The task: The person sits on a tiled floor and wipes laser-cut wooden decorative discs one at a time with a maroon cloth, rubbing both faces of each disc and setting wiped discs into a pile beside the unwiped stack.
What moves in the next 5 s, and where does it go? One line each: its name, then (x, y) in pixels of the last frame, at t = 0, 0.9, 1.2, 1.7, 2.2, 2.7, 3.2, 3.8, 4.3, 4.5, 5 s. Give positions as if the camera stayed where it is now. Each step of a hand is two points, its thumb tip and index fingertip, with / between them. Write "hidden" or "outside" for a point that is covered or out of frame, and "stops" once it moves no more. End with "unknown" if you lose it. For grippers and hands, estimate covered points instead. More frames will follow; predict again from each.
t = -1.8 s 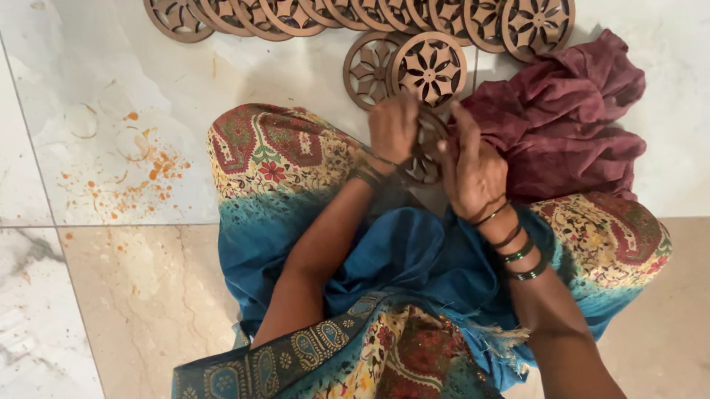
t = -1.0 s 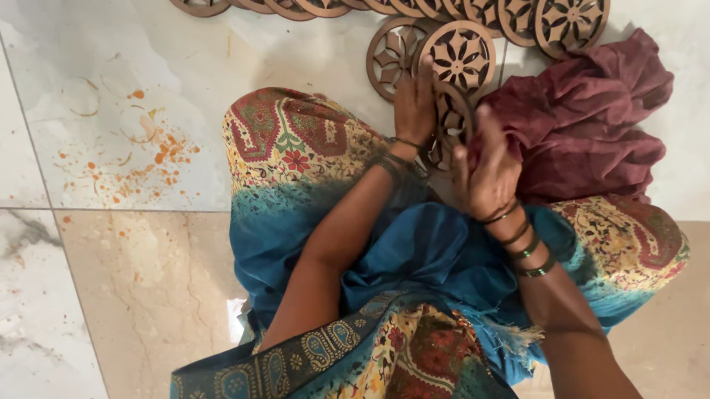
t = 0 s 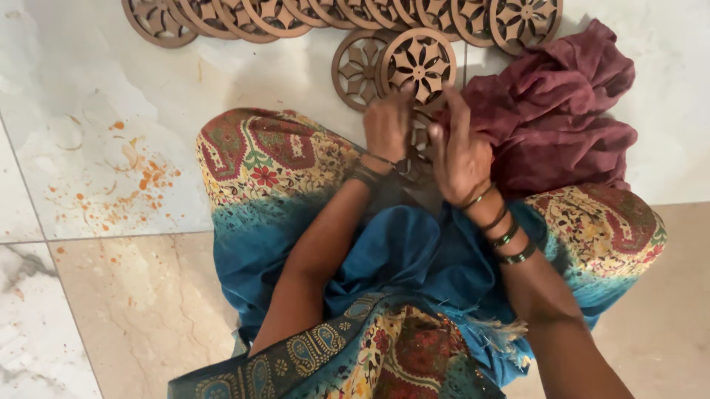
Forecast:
round wooden disc with flower cutouts: (419, 144) (419, 131) (433, 159) (424, 145) (432, 142) (426, 131) (437, 156) (440, 169) (439, 142) (444, 124) (418, 108)
maroon cloth: (549, 113) (560, 109) (564, 114) (560, 113) (565, 116) (554, 109) (560, 113) (546, 112) stops
left hand: (411, 89)/(413, 95) (392, 70)/(403, 90) (436, 117)/(437, 111) (419, 103)/(416, 79) (416, 88)/(423, 98) (404, 78)/(418, 97) (428, 112)/(436, 98) (441, 134)/(445, 112) (425, 87)/(421, 96) (423, 93)/(428, 81) (389, 75)/(400, 83)
right hand: (436, 124)/(455, 81) (442, 127)/(463, 90) (436, 125)/(440, 83) (439, 141)/(443, 98) (460, 114)/(473, 76) (438, 137)/(470, 90) (458, 110)/(462, 70) (455, 123)/(455, 87) (461, 110)/(487, 72) (497, 98)/(516, 64) (433, 132)/(465, 92)

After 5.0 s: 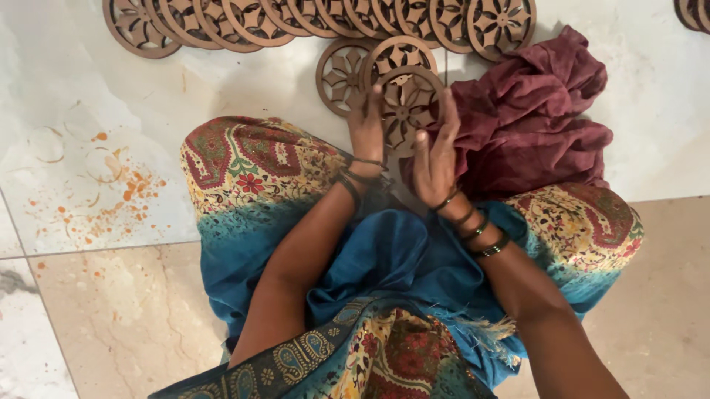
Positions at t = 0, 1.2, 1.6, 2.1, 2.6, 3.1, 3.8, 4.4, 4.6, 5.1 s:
round wooden disc with flower cutouts: (405, 112) (433, 164) (413, 141) (418, 111) (402, 101) (393, 98) (372, 95) (362, 87) (349, 86) (360, 90)
maroon cloth: (528, 115) (536, 112) (521, 111) (513, 113) (514, 112) (513, 112) (509, 112) (514, 110) (503, 107) (503, 111)
left hand: (376, 80)/(387, 87) (442, 127)/(457, 113) (412, 92)/(454, 86) (375, 92)/(423, 83) (365, 90)/(400, 81) (352, 95)/(394, 77) (341, 111)/(367, 61) (319, 103)/(335, 44) (311, 105)/(336, 58) (331, 112)/(360, 69)
right hand: (420, 135)/(449, 95) (478, 97)/(461, 81) (495, 89)/(468, 74) (524, 95)/(500, 83) (434, 111)/(459, 73) (438, 113)/(445, 100) (404, 147)/(402, 123) (397, 142)/(395, 128) (424, 128)/(429, 105) (402, 137)/(397, 118)

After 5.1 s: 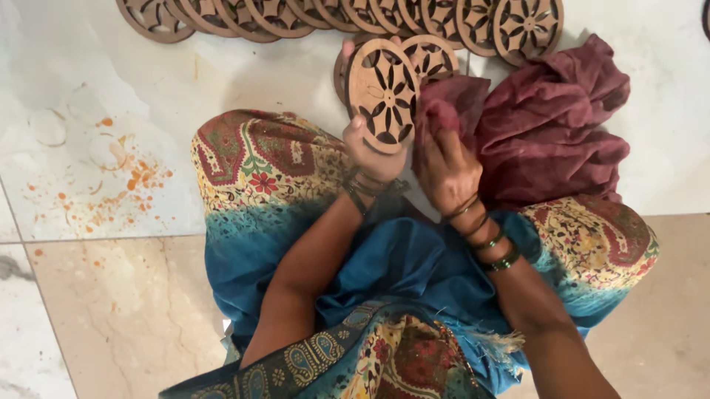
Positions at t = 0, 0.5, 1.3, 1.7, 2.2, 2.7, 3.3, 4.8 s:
round wooden disc with flower cutouts: (385, 95) (380, 93) (394, 101) (392, 93) (439, 127) (450, 171) (444, 149) (443, 152)
maroon cloth: (532, 126) (541, 121) (541, 124) (552, 121) (553, 118) (568, 115) (564, 119) (566, 131)
left hand: (355, 116)/(385, 72) (349, 115)/(378, 66) (360, 115)/(389, 86) (349, 105)/(382, 67) (414, 122)/(449, 106) (470, 192)/(484, 161) (447, 165)/(445, 153) (445, 161)/(436, 151)
right hand: (424, 145)/(421, 127) (428, 147)/(415, 122) (425, 161)/(413, 132) (467, 152)/(447, 124) (596, 107)/(614, 88) (490, 138)/(489, 128) (466, 112)/(476, 113) (470, 107)/(469, 99)

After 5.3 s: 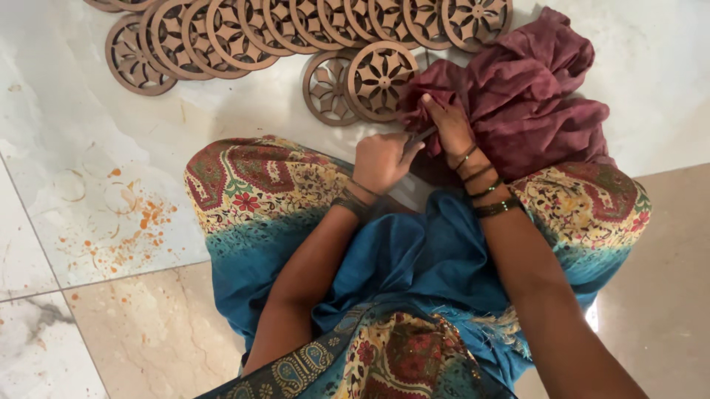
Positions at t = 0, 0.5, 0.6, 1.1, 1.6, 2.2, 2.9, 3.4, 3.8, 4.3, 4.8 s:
round wooden disc with flower cutouts: (416, 141) (419, 147) (420, 143) (403, 152) (421, 143) (409, 157) (404, 158) (419, 139) (402, 156) (415, 145) (419, 147)
left hand: (419, 146)/(410, 142) (419, 156)/(413, 148) (424, 149)/(411, 146) (420, 153)/(413, 142) (426, 147)/(421, 136) (422, 159)/(414, 150) (414, 157)/(408, 145) (429, 141)/(423, 129) (408, 158)/(400, 150) (417, 151)/(418, 133) (431, 148)/(425, 138)
right hand: (421, 88)/(413, 102) (419, 91)/(410, 115) (422, 83)/(411, 97) (411, 118)/(418, 124) (436, 77)/(422, 86) (406, 105)/(413, 119) (396, 122)/(409, 121) (440, 69)/(428, 78) (395, 121)/(405, 124) (431, 82)/(422, 99) (422, 86)/(425, 93)

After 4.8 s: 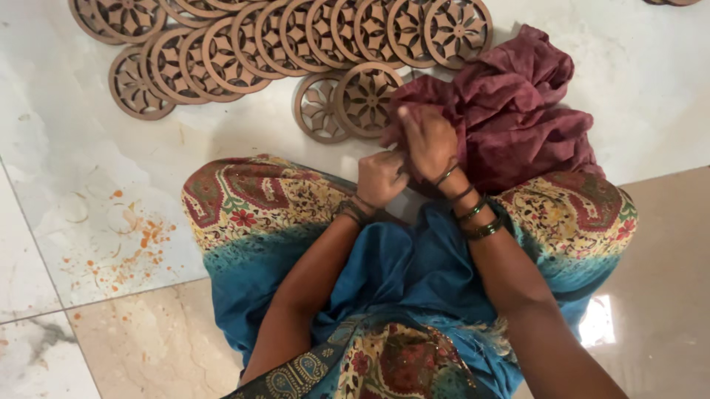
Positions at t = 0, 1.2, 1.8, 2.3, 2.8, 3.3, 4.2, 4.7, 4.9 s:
round wooden disc with flower cutouts: (404, 166) (400, 163) (410, 163) (433, 117) (504, 134) (633, 115) (498, 130) (493, 166) (462, 147)
maroon cloth: (499, 111) (496, 119) (503, 116) (527, 121) (555, 136) (533, 125) (561, 122) (536, 115) (541, 110)
left hand: (415, 167)/(410, 157) (414, 168)/(416, 149) (417, 163)/(413, 150) (398, 119)/(409, 110) (498, 159)/(477, 145) (610, 126)/(601, 98) (470, 126)/(471, 115) (485, 153)/(481, 141) (435, 134)/(436, 119)
right hand: (403, 109)/(407, 115) (400, 120)/(406, 128) (422, 81)/(409, 98) (486, 110)/(442, 89) (588, 93)/(552, 93) (539, 84)/(510, 88) (558, 102)/(554, 74) (592, 87)/(596, 61) (625, 58)/(609, 40)

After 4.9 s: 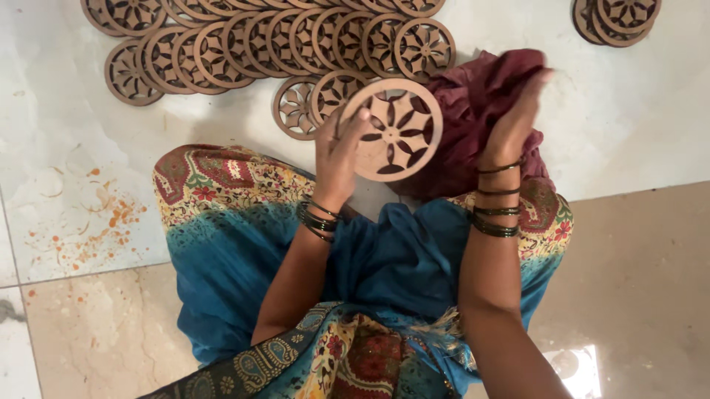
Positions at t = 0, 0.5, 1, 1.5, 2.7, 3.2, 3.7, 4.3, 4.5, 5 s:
round wooden disc with flower cutouts: (390, 132) (350, 121) (353, 117) (363, 128) (374, 62) (414, 39) (375, 62) (367, 60) (357, 65) (377, 77)
maroon cloth: (480, 120) (456, 127) (445, 126) (455, 132) (465, 125) (484, 125) (472, 125) (471, 122) (473, 120) (477, 120)
left hand: (362, 115)/(370, 107) (317, 106)/(319, 98) (313, 107)/(318, 88) (330, 112)/(333, 86) (356, 93)/(337, 67) (399, 64)/(389, 53) (361, 82)/(336, 63) (367, 97)/(350, 68) (352, 89)/(353, 78) (375, 100)/(377, 93)
right hand: (543, 72)/(537, 62) (448, 109)/(471, 120) (499, 94)/(492, 100) (414, 129)/(431, 112) (453, 137)/(455, 112) (446, 127)/(441, 111) (420, 135)/(415, 119) (396, 143)/(396, 122) (388, 147)/(387, 122) (397, 139)/(397, 119)

